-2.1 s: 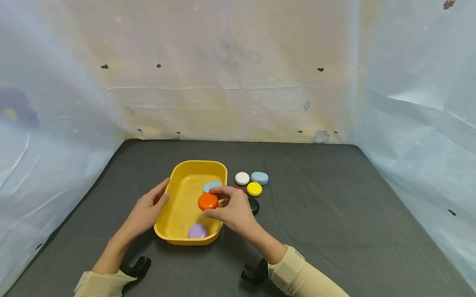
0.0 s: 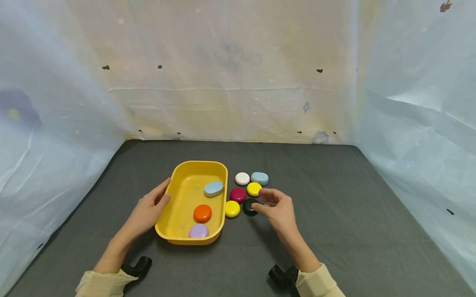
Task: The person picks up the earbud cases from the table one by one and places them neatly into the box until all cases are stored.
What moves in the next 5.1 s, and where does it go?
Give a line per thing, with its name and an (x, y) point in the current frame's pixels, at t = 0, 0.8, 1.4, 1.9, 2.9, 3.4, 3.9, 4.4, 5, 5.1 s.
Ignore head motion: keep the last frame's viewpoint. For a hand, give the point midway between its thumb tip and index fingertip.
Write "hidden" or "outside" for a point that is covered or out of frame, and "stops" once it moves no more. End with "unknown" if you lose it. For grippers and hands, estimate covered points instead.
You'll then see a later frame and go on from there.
right hand: (253, 199) (250, 202) (249, 203) (248, 206) (246, 210) (246, 210) (246, 209) (246, 208) (245, 205) (245, 203)

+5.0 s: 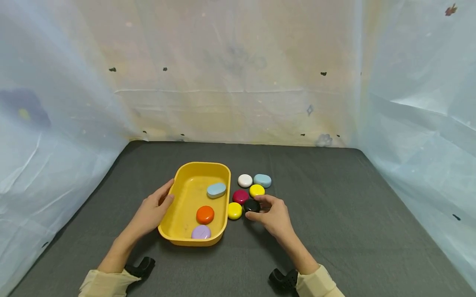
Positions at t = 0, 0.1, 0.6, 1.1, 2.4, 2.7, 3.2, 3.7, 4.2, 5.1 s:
black earbud case: (251, 207) (251, 205) (247, 197) (232, 193) (219, 193) (218, 202) stops
right hand: (247, 207) (248, 205) (241, 198) (227, 195) (214, 195) (215, 194) (235, 181) (238, 192) (238, 200) (232, 207)

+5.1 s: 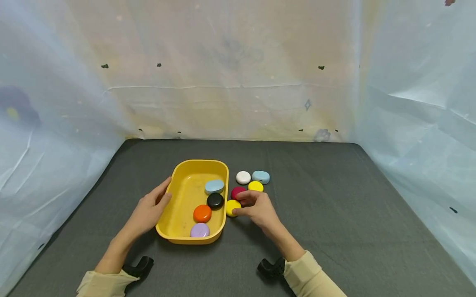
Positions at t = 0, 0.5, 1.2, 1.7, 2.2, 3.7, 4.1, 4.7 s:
yellow earbud case: (234, 208) (233, 211) (233, 214) (233, 215) (233, 215) (236, 207) (238, 201) (223, 192)
right hand: (231, 205) (229, 208) (228, 215) (228, 216) (227, 215) (231, 208) (234, 202) (219, 192)

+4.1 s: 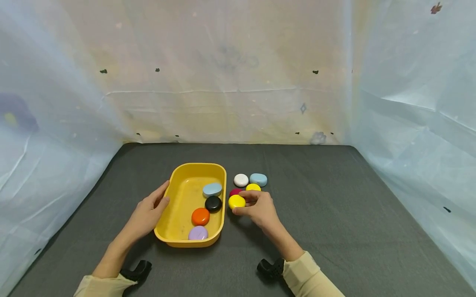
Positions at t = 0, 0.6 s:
yellow earbud case: (237, 202) (222, 192)
right hand: (232, 203) (217, 194)

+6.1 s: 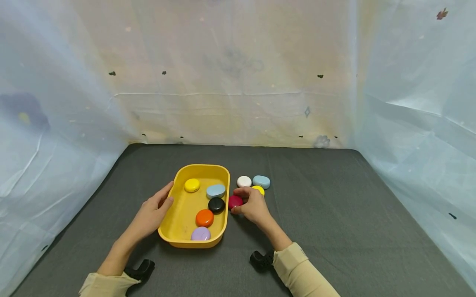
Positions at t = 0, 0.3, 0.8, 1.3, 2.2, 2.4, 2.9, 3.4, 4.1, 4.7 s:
magenta earbud case: (235, 202) (235, 202) (236, 203) (237, 200) (241, 192) (241, 189) (234, 185) (217, 197) (208, 201) (198, 207)
right hand: (229, 203) (229, 203) (230, 203) (231, 201) (235, 192) (234, 190) (227, 187) (210, 198) (200, 203) (192, 205)

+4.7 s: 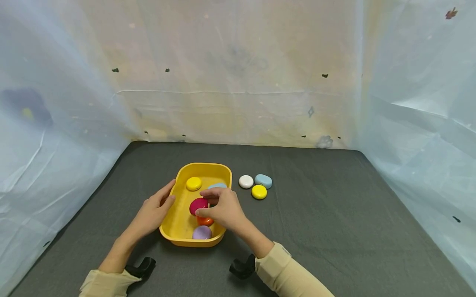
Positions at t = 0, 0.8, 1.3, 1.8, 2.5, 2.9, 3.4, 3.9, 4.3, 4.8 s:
magenta earbud case: (199, 206) (181, 225) stops
right hand: (194, 204) (223, 187) (244, 183) (256, 183) (251, 186) (251, 188) (250, 191) (249, 194) (248, 194) (249, 188)

